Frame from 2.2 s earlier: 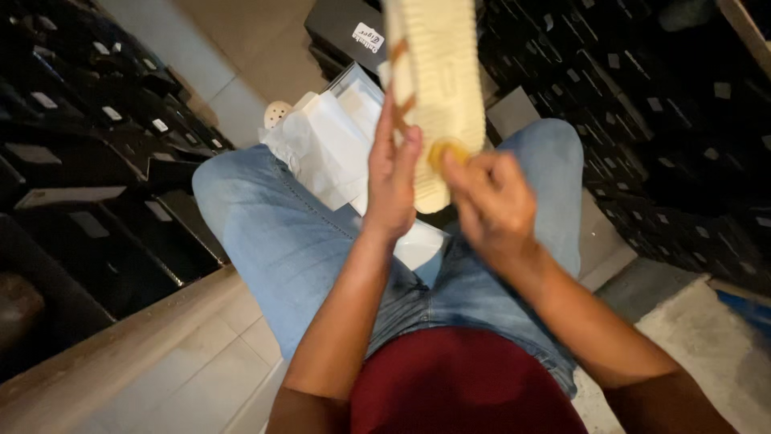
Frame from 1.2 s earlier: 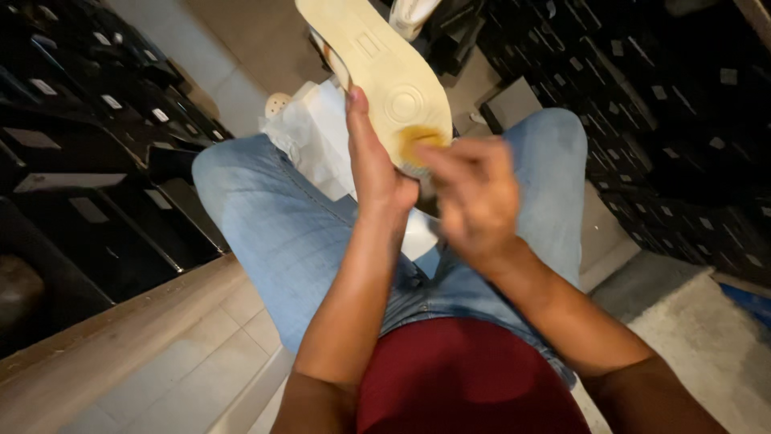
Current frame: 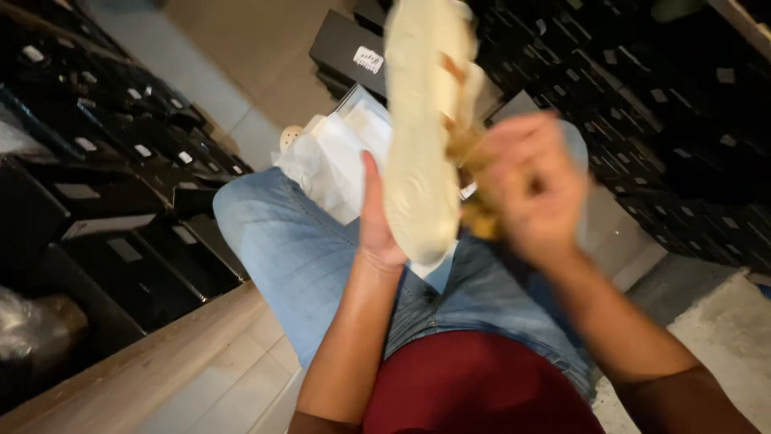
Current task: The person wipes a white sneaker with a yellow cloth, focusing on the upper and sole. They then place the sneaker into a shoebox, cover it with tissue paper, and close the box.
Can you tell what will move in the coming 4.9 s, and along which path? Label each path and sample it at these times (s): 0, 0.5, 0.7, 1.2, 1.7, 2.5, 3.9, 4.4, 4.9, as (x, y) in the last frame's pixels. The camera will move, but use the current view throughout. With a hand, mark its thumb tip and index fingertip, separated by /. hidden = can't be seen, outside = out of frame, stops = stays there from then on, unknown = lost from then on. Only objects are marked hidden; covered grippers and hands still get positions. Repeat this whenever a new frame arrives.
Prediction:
cream sneaker with brown stripes: (429, 127) (468, 161) (467, 189) (451, 193) (396, 147) (369, 150) (466, 186) (439, 172) (437, 178)
yellow cloth: (472, 175) (442, 181) (489, 85) (445, 139) (615, 104) (657, 104) (530, 115) stops
left hand: (364, 163)/(437, 158) (428, 185)/(431, 160) (455, 201)/(443, 174) (441, 187)/(446, 185) (333, 186)/(388, 155) (357, 173)/(369, 155) (429, 169)/(469, 177) (394, 162)/(440, 174) (400, 169)/(444, 177)
right hand: (499, 169)/(489, 186) (467, 197)/(458, 196) (513, 92)/(509, 87) (461, 158)/(456, 157) (715, 2)/(724, 1) (731, 24)/(733, 27) (532, 149)/(533, 134) (485, 175)/(476, 150) (475, 150)/(473, 128)

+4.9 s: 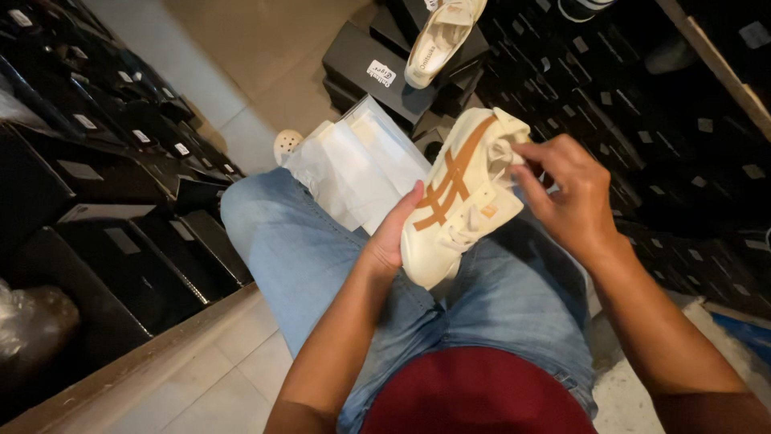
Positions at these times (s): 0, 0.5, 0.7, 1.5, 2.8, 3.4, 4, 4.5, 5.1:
cream sneaker with brown stripes: (464, 195) (462, 186) (462, 182) (453, 184) (460, 183) (461, 182) (458, 192) (452, 183) (471, 249)
left hand: (422, 184)/(462, 196) (434, 190)/(450, 194) (431, 183)/(457, 189) (417, 183)/(449, 184) (433, 186)/(460, 189) (437, 172)/(463, 186) (438, 168)/(466, 190) (427, 165)/(460, 178) (471, 223)/(479, 251)
right hand: (512, 172)/(513, 150) (505, 202)/(491, 179) (498, 223)/(488, 186) (467, 230)/(484, 167) (470, 225)/(482, 157) (468, 213)/(480, 144) (499, 182)/(515, 138) (480, 192)/(486, 190) (507, 256)/(476, 211)

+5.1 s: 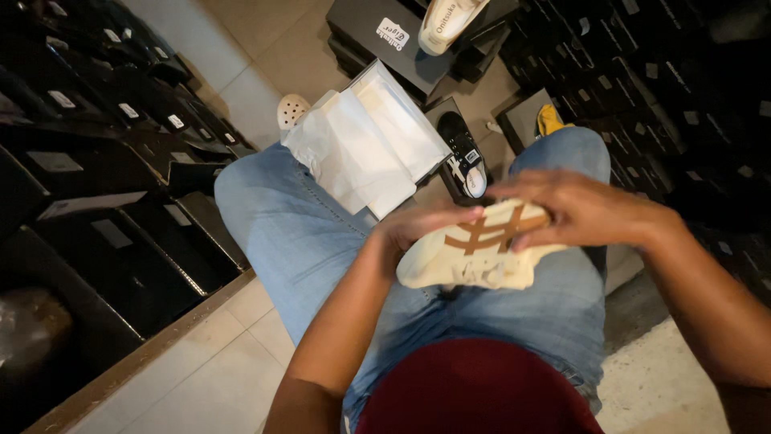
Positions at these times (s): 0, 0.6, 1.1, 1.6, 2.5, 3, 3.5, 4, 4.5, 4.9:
cream sneaker with brown stripes: (479, 246) (446, 127) (401, 118) (390, 119) (393, 113) (391, 119) (385, 114) (398, 111) stops
white tissue paper: (355, 151) (339, 147) (324, 147) (320, 151) (344, 153) (329, 155) (329, 162) (341, 174) (339, 164) (342, 164)
left hand: (481, 219)/(488, 245) (397, 159)/(390, 149) (370, 151)/(371, 142) (368, 152)/(372, 143) (388, 178)/(395, 171) (366, 137)/(372, 130) (416, 164)/(407, 157) (438, 183)/(413, 157) (434, 177)/(420, 147) (434, 180)/(420, 155)
right hand: (518, 258)/(488, 204) (465, 137)/(476, 129) (409, 127)/(427, 126) (394, 134)/(412, 118) (401, 135)/(381, 127) (400, 148)/(385, 138) (400, 141)/(382, 131) (382, 119)/(380, 116) (349, 101)/(340, 90) (346, 96)/(341, 94)

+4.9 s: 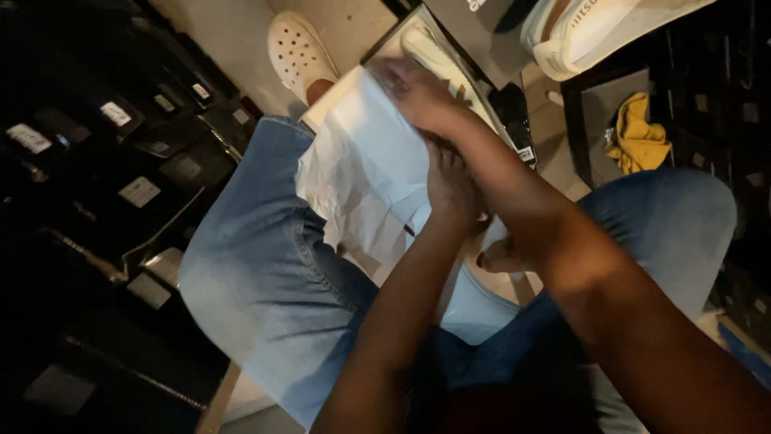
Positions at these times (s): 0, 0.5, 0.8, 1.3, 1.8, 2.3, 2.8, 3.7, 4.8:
cream sneaker with brown stripes: (602, 27) (602, 27) (602, 27) (602, 27) (602, 27) outside (769, 315) (694, 358) outside
yellow cloth: (640, 135) (640, 135) (640, 135) (640, 135) (640, 135) (640, 135) (640, 135) (655, 148) outside
white tissue paper: (367, 163) (382, 174) (384, 181) (385, 185) (399, 205) (400, 217) stops
left hand: (488, 217)/(473, 168) (500, 244)/(477, 196) (475, 220)/(430, 180) (432, 214)/(405, 172) (446, 222)/(419, 183) (742, 406)/(730, 335) outside/(757, 412) (668, 364)/(617, 330) outside
right hand: (390, 84)/(380, 67) (511, 122)/(500, 106) (658, 85)/(605, 83) (408, 168)/(428, 134) (661, 53)/(600, 52) (639, 280)/(617, 251) (552, 332)/(564, 302) (667, 213)/(672, 194) outside

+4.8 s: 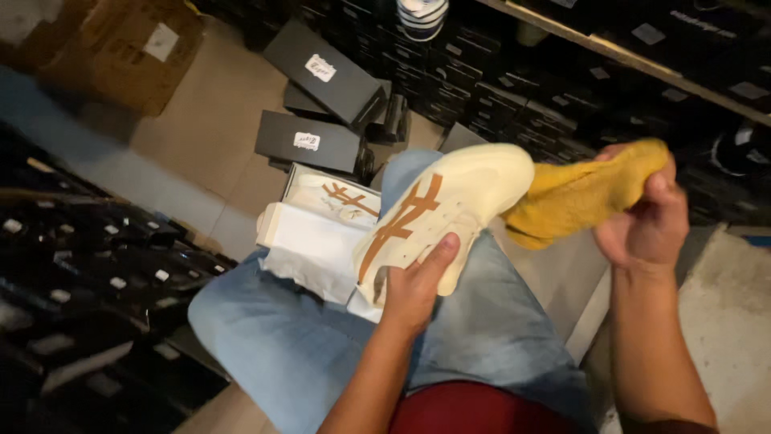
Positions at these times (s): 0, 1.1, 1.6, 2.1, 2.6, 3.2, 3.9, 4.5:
cream sneaker with brown stripes: (436, 217) (294, 344) (316, 315) (324, 342) (319, 306) (330, 259) (323, 234) (326, 258)
yellow cloth: (581, 193) (416, 270) (420, 238) (402, 158) (362, 180) (373, 160) (392, 212) (415, 186)
left hand: (454, 245)/(443, 210) outside/(284, 378) (320, 402)/(286, 347) outside/(306, 379) (317, 383)/(306, 327) (276, 305)/(310, 268) (283, 279)/(312, 242) (329, 286)/(318, 259)
right hand: (654, 188)/(622, 167) (430, 390)/(384, 391) (435, 368)/(403, 356) (400, 333)/(372, 265) (376, 324)/(328, 274) (399, 260)/(342, 229) (399, 260)/(361, 223) (411, 209)/(378, 154)

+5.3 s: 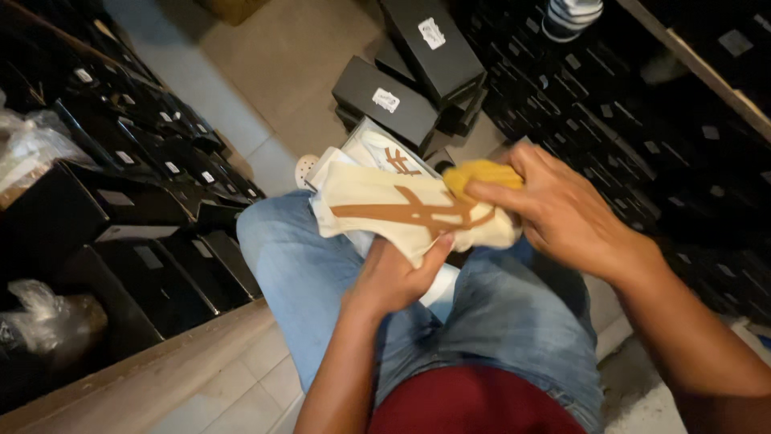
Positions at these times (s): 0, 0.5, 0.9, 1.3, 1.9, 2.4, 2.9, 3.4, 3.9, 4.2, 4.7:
cream sneaker with brown stripes: (410, 211) (436, 242) (481, 269) (492, 274) (410, 199) (409, 202) (427, 174) (416, 168) (401, 159) (398, 154) (395, 149)
yellow cloth: (482, 178) (487, 216) (478, 174) (476, 162) (468, 202) (470, 185) (470, 197) (455, 200) (494, 235) (463, 182) (467, 190)
left hand: (449, 245)/(459, 215) (446, 286)/(459, 259) (478, 312)/(486, 302) (499, 322)/(486, 312) (426, 200)/(433, 189) (438, 214)/(448, 204) (464, 218)/(443, 208) (414, 197)/(428, 224) (373, 180)/(400, 186) (391, 196)/(405, 174) (391, 196)/(397, 220)
right hand: (532, 218)/(470, 192) (541, 248)/(481, 235) (510, 228)/(465, 189) (520, 216)/(469, 170) (483, 241)/(452, 211) (491, 225)/(463, 178) (457, 229)/(467, 179) (469, 244)/(445, 204) (499, 212)/(496, 166) (488, 229)/(444, 192) (474, 237)/(436, 191)

